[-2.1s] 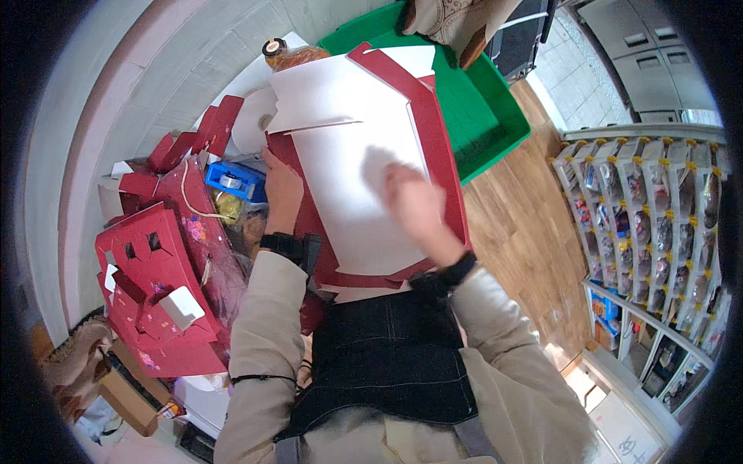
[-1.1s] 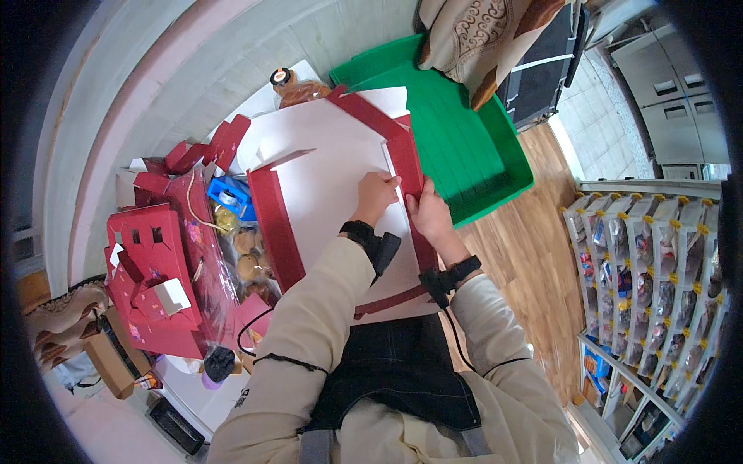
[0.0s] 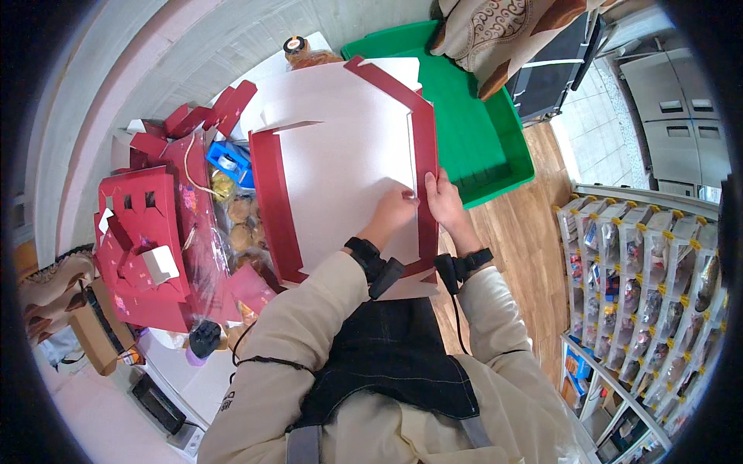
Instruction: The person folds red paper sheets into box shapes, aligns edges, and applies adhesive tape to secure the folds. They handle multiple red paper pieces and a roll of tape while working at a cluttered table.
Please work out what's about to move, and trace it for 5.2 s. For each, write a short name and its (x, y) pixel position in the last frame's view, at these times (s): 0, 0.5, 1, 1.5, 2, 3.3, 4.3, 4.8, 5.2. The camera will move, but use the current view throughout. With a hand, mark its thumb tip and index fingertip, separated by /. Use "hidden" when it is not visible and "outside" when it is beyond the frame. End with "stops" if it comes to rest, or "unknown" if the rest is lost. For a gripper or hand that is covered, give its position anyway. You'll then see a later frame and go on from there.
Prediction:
red and white folding cardboard box: (346, 180) (346, 178) (350, 186) (354, 186) (355, 184) (349, 201) (351, 180) stops
left hand: (417, 200)/(411, 194) (417, 201)/(409, 200) (416, 224)/(411, 224) (423, 259)/(416, 250) (417, 249)/(407, 245) (284, 277)/(303, 263) (337, 239)/(332, 235) (337, 242)/(339, 240) (337, 245)/(335, 238)
right hand: (429, 172)/(437, 171) (430, 173)/(436, 171) (431, 178)/(435, 178) (432, 179)/(440, 178) (430, 180)/(440, 176) (421, 283)/(398, 270) (373, 244)/(374, 241) (375, 249)/(377, 248) (379, 252)/(379, 246)

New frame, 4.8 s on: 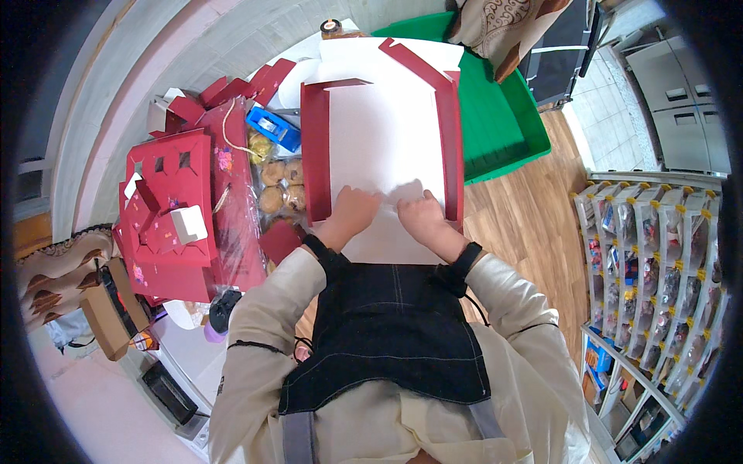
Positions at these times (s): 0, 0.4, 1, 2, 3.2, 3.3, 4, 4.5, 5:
red and white folding cardboard box: (383, 145) (383, 144) (385, 145) (386, 133) (394, 120) (392, 122) (391, 125) (390, 123) (398, 120)
left hand: (370, 205)/(371, 203) (370, 209)/(368, 203) (377, 228)/(386, 221) (330, 244)/(333, 211) (357, 221)/(367, 191) (367, 215)/(376, 191) (369, 209)/(371, 201) (384, 210)/(391, 196) (390, 212)/(396, 195)
right hand: (406, 212)/(408, 212) (411, 214)/(411, 209) (442, 258)/(425, 238) (437, 206)/(441, 205) (416, 211)/(408, 194) (412, 209)/(404, 192) (431, 209)/(432, 203) (428, 210)/(430, 204) (426, 190)/(430, 184)

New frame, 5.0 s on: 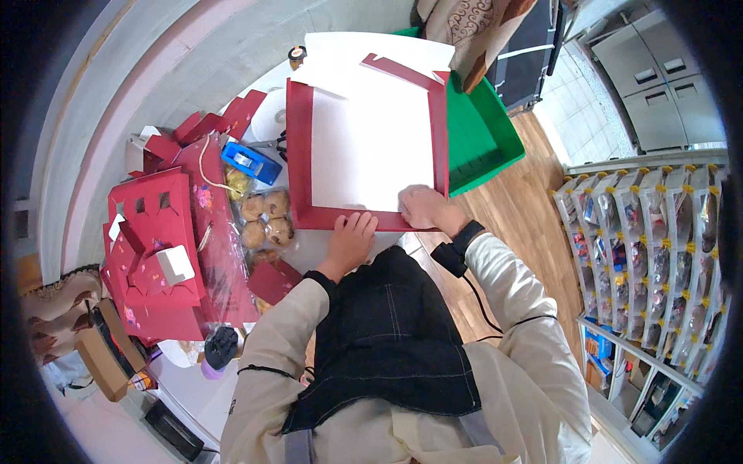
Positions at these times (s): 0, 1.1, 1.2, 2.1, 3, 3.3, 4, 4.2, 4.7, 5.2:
red and white folding cardboard box: (370, 142) (384, 149) (383, 149) (386, 134) (383, 136) (392, 146) (392, 146) (391, 149) (394, 148) (402, 146)
left hand: (371, 234)/(375, 217) (369, 238)/(372, 221) (369, 236)/(370, 218) (364, 237)/(372, 222) (360, 235)/(367, 223) (363, 235)/(367, 225) (359, 230)/(362, 220) (360, 231)/(362, 220) (357, 223)/(357, 220) (378, 238)/(380, 233)
right hand: (404, 209)/(407, 202) (401, 226)/(405, 217) (393, 223)/(400, 218) (325, 197)/(334, 194) (329, 197)/(332, 196) (428, 226)/(430, 226) (410, 252)/(415, 246) (408, 252)/(412, 246) (408, 254)/(409, 245) (393, 254)/(397, 242)

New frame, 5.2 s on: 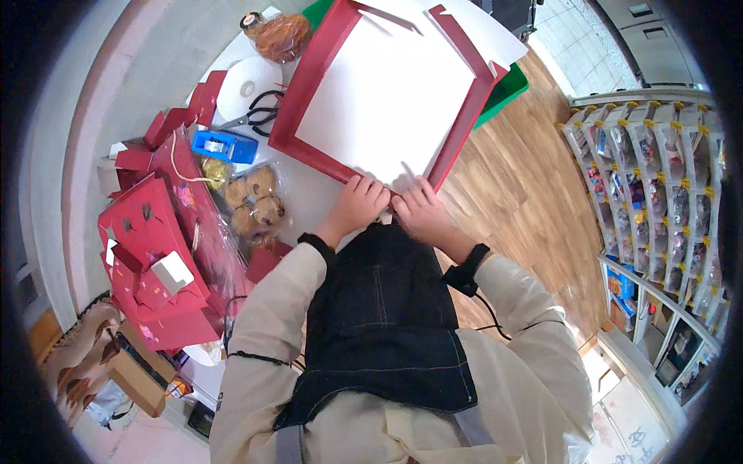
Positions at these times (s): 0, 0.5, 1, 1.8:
red and white folding cardboard box: (389, 93) (374, 97) (367, 99) (364, 96)
left hand: (379, 200)/(380, 193) (366, 197)/(366, 194) (363, 207)/(362, 206) (362, 208)/(361, 205)
right hand: (398, 214)/(400, 200) (391, 213)/(400, 206) (401, 212)/(383, 192) (403, 205)/(381, 187)

